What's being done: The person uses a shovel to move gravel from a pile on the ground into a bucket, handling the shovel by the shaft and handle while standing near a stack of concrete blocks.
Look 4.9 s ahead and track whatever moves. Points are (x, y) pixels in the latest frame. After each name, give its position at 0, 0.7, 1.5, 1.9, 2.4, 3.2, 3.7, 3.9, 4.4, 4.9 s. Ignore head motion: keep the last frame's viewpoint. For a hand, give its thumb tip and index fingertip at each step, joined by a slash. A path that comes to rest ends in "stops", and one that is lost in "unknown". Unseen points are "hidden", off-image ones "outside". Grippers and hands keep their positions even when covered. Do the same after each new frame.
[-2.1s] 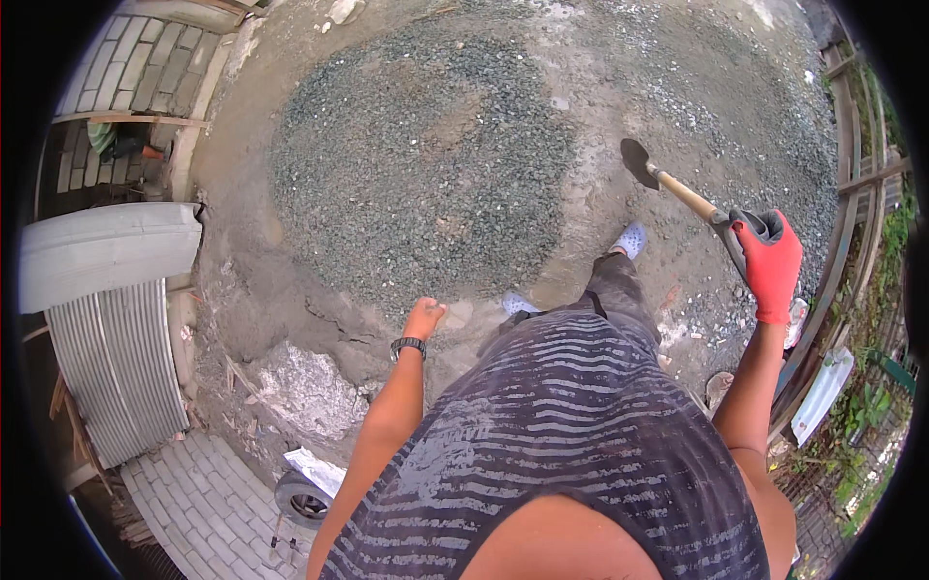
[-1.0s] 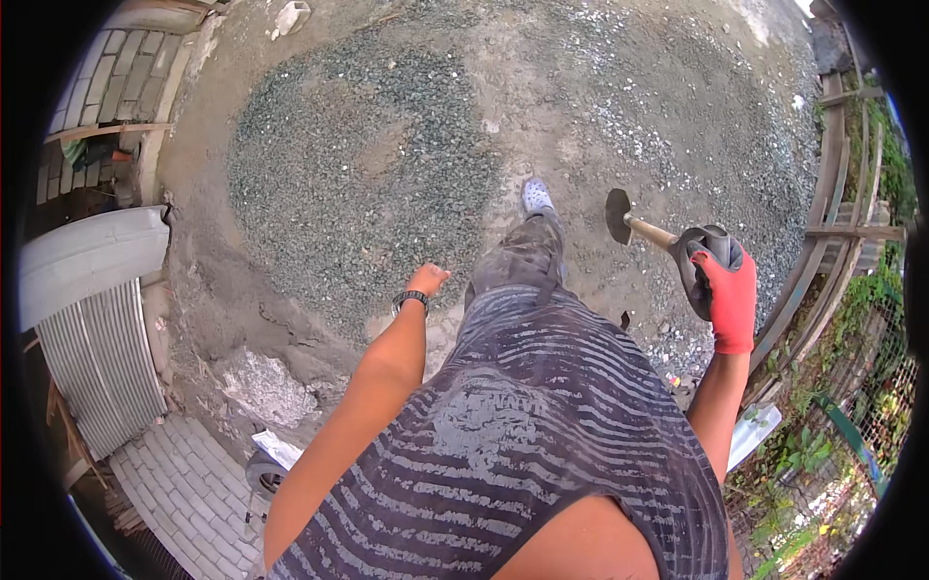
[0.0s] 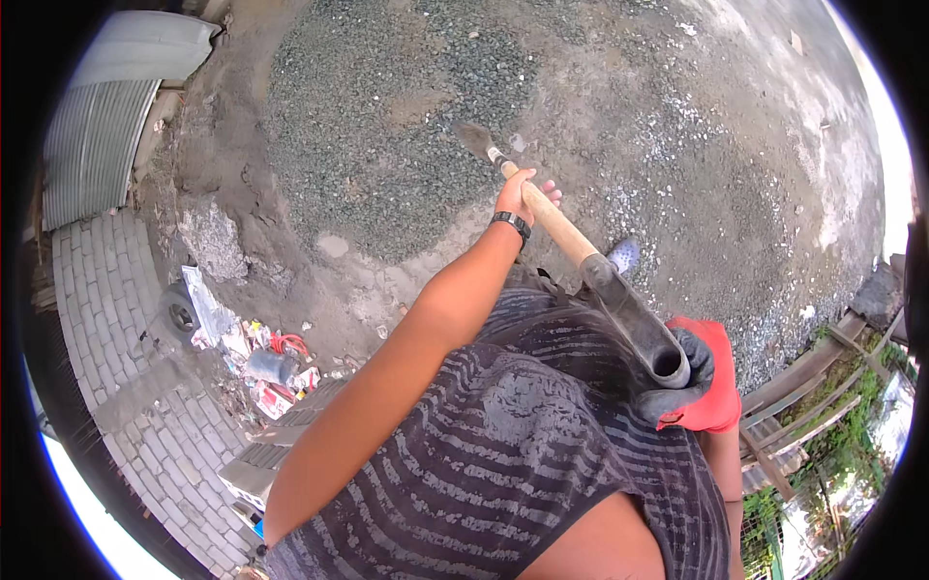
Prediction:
wooden-shaft shovel: (559, 228) (641, 271) (614, 237) (618, 247) (557, 148) (664, 192) (674, 164) (684, 161) (744, 149) (806, 85)
left hand: (536, 171)/(537, 181) (631, 247)/(628, 252) (603, 219)/(600, 223) (608, 223)/(605, 228) (528, 124)/(526, 131) (432, 188)/(431, 191) (489, 188)/(488, 191) (465, 203)/(464, 206) (525, 164)/(522, 166) (598, 116)/(589, 116)
right hand: (646, 400)/(657, 350) (750, 345)/(738, 353) (713, 301)/(704, 307) (728, 319)/(718, 326) (734, 203)/(705, 202) (736, 252)/(744, 251) (752, 181)/(759, 187) (753, 181)/(760, 187) (802, 165)/(799, 169) (846, 119)/(842, 117)

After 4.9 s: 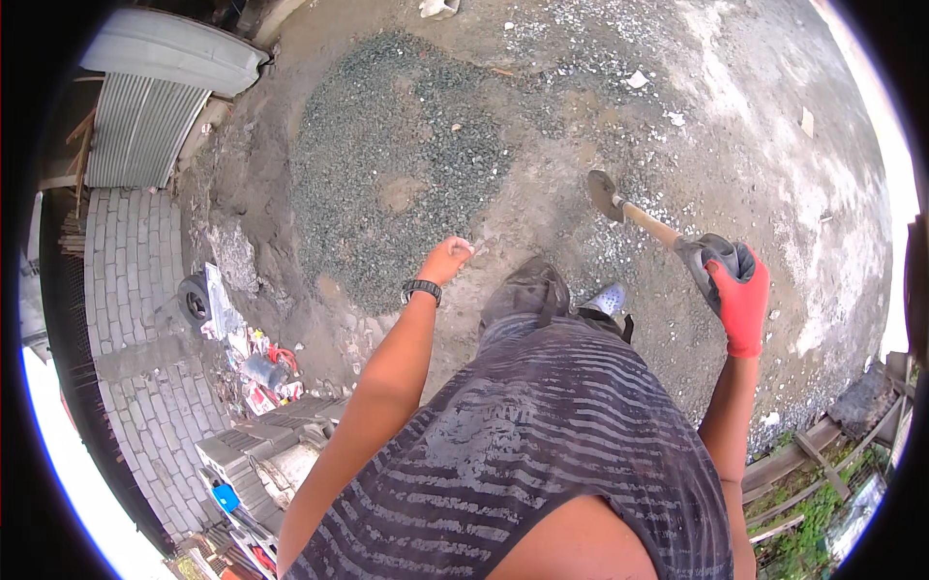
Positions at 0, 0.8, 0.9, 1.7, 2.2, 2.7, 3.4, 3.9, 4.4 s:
wooden-shaft shovel: (653, 226) (646, 79) (646, 71) outside outside outside (720, 72) (724, 100) (698, 87)
left hand: (467, 252)/(465, 249) (561, 136)/(555, 140) (567, 92)/(560, 95) (560, 159)/(553, 172) (600, 157)/(597, 168) (606, 56)/(605, 71) (704, 72)/(707, 77) (710, 94)/(711, 98) (681, 85)/(682, 91)
right hand: (712, 263)/(716, 257) (688, 85)/(690, 84) (691, 58)/(691, 59) outside outside outside (793, 39)/(796, 47) (803, 79)/(804, 85) (782, 72)/(780, 79)

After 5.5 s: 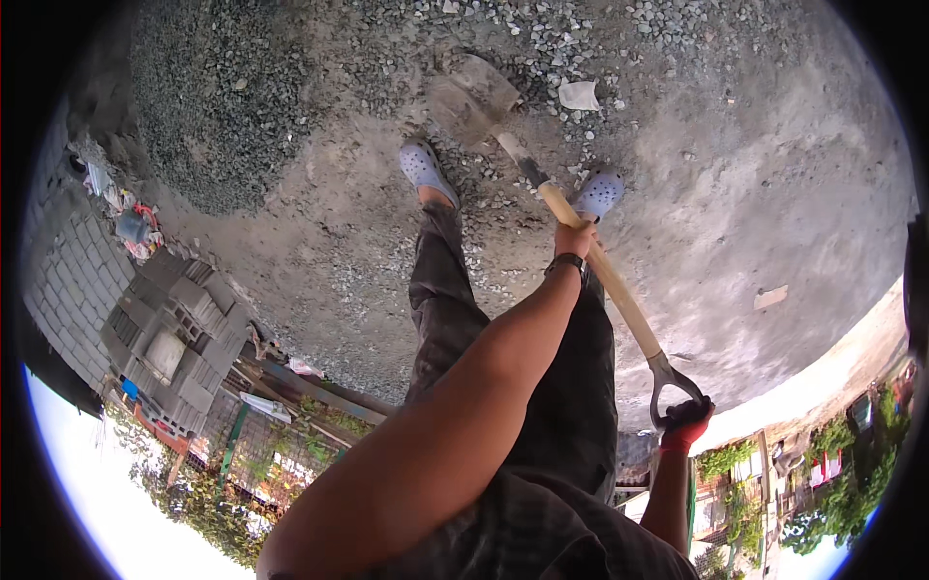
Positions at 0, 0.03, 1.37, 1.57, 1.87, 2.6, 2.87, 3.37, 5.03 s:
wooden-shaft shovel: (602, 267) (593, 258) (552, 234) (494, 205) (535, 260) (495, 221) (590, 284) (613, 303) (341, 227)
left hand: (594, 224)/(588, 228) (587, 215)/(582, 219) (556, 195)/(552, 198) (465, 147)/(463, 151) (529, 207)/(524, 209) (482, 162)/(480, 166) (588, 238)/(582, 240) (611, 262)/(606, 264) (296, 93)/(323, 103)
right hand: (713, 407)/(697, 416) (708, 396)/(693, 406) (682, 390)/(664, 402) (640, 356)/(631, 359) (680, 410)/(664, 416) (647, 384)/(643, 380) (704, 442)/(683, 447) (707, 446)/(690, 453) (655, 502)/(649, 475)

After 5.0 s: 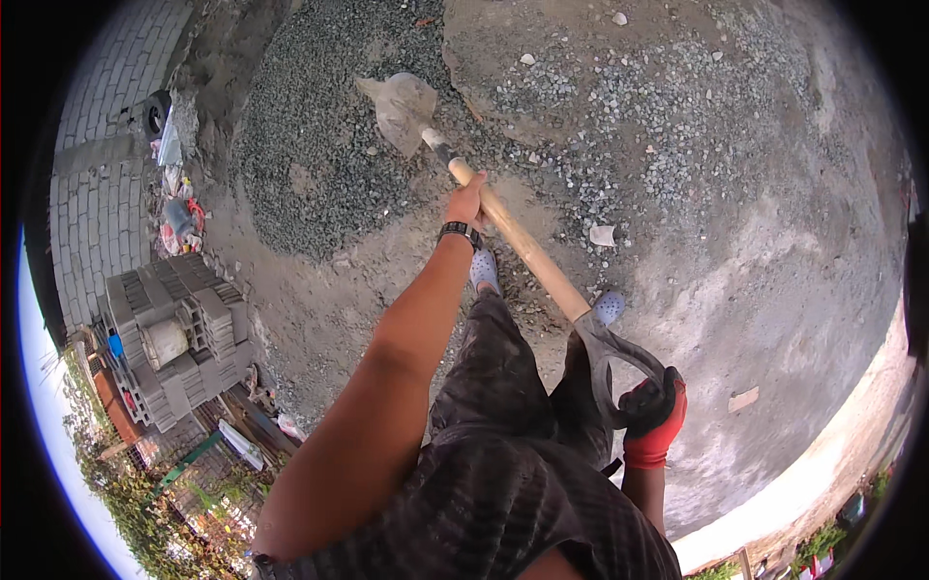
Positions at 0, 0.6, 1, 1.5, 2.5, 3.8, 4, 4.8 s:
wooden-shaft shovel: (520, 239) (483, 244) (438, 180) (440, 220) (474, 330) (499, 321) (504, 310) (517, 309)
left hand: (489, 175)/(491, 187) (326, 281)/(329, 281) (334, 350)/(336, 348) (463, 452)/(467, 450) (481, 482)/(484, 479) outside outside unknown
right hand: (666, 385)/(657, 383) (580, 284)/(608, 286) (449, 88)/(468, 42) (407, 143)/(412, 78) (470, 309)/(473, 245) (521, 300)/(533, 241) (517, 286)/(529, 220) (562, 291)/(571, 233)

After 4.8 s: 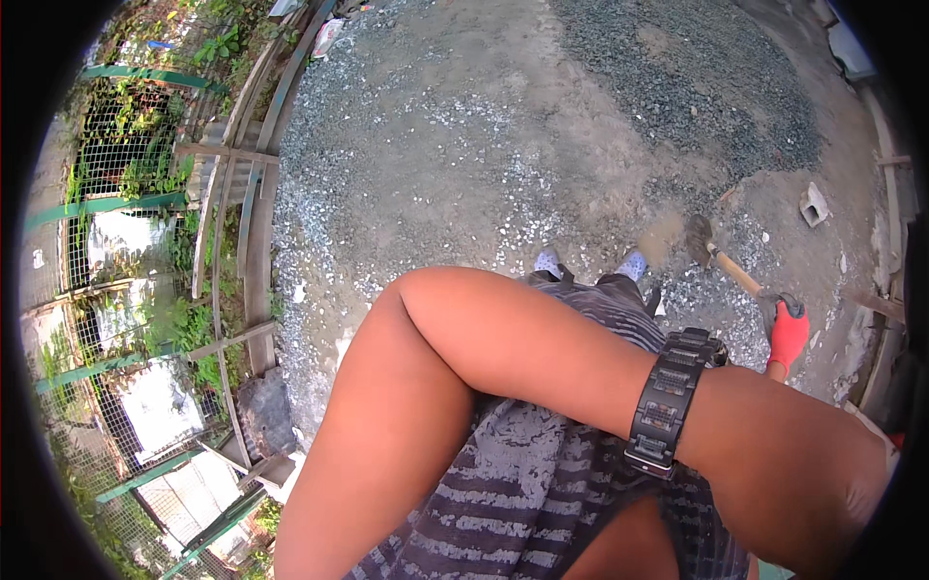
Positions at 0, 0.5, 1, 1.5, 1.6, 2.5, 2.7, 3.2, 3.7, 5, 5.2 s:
wooden-shaft shovel: (737, 274) (744, 273) (750, 245) (770, 196) (772, 185) (664, 23) outside outside outside outside outside
right hand: (781, 304)/(796, 302) (781, 296)/(800, 294) (786, 260)/(803, 261) (800, 196)/(812, 201) (802, 184)/(812, 190) outside/(735, 3) outside outside outside outside outside

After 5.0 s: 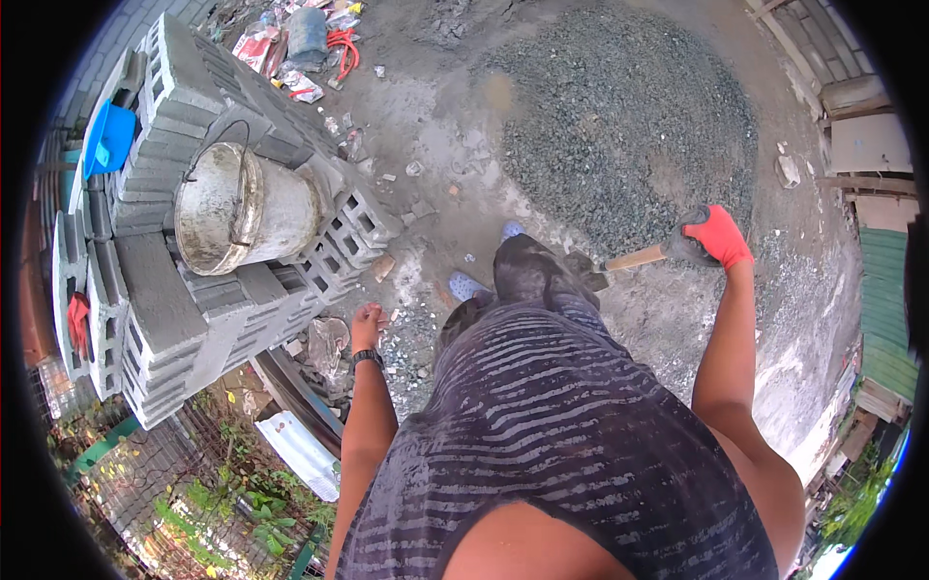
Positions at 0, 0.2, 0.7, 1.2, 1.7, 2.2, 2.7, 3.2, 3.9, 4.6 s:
wooden-shaft shovel: (636, 258) (625, 232) (577, 62) (513, 87) (502, 168) (496, 190) (492, 166) (514, 123) (527, 104) (605, 23)
left hand: (379, 308)/(380, 307) (383, 286)/(382, 285) (400, 171)/(395, 167) (485, 67)/(484, 85) (508, 165)/(502, 168) (505, 184)/(499, 186) (502, 155)/(497, 156) (524, 108)/(517, 112) (543, 98)/(537, 102) (619, 35)/(615, 37)
right hand: (689, 230)/(693, 223) (667, 201)/(677, 195) (619, 73)/(634, 56) (614, 128)/(605, 142) (549, 255)/(535, 254) (521, 288)/(509, 283) (509, 263)/(502, 261) (537, 234)/(526, 229) (533, 237)/(515, 231) (625, 81)/(602, 72)

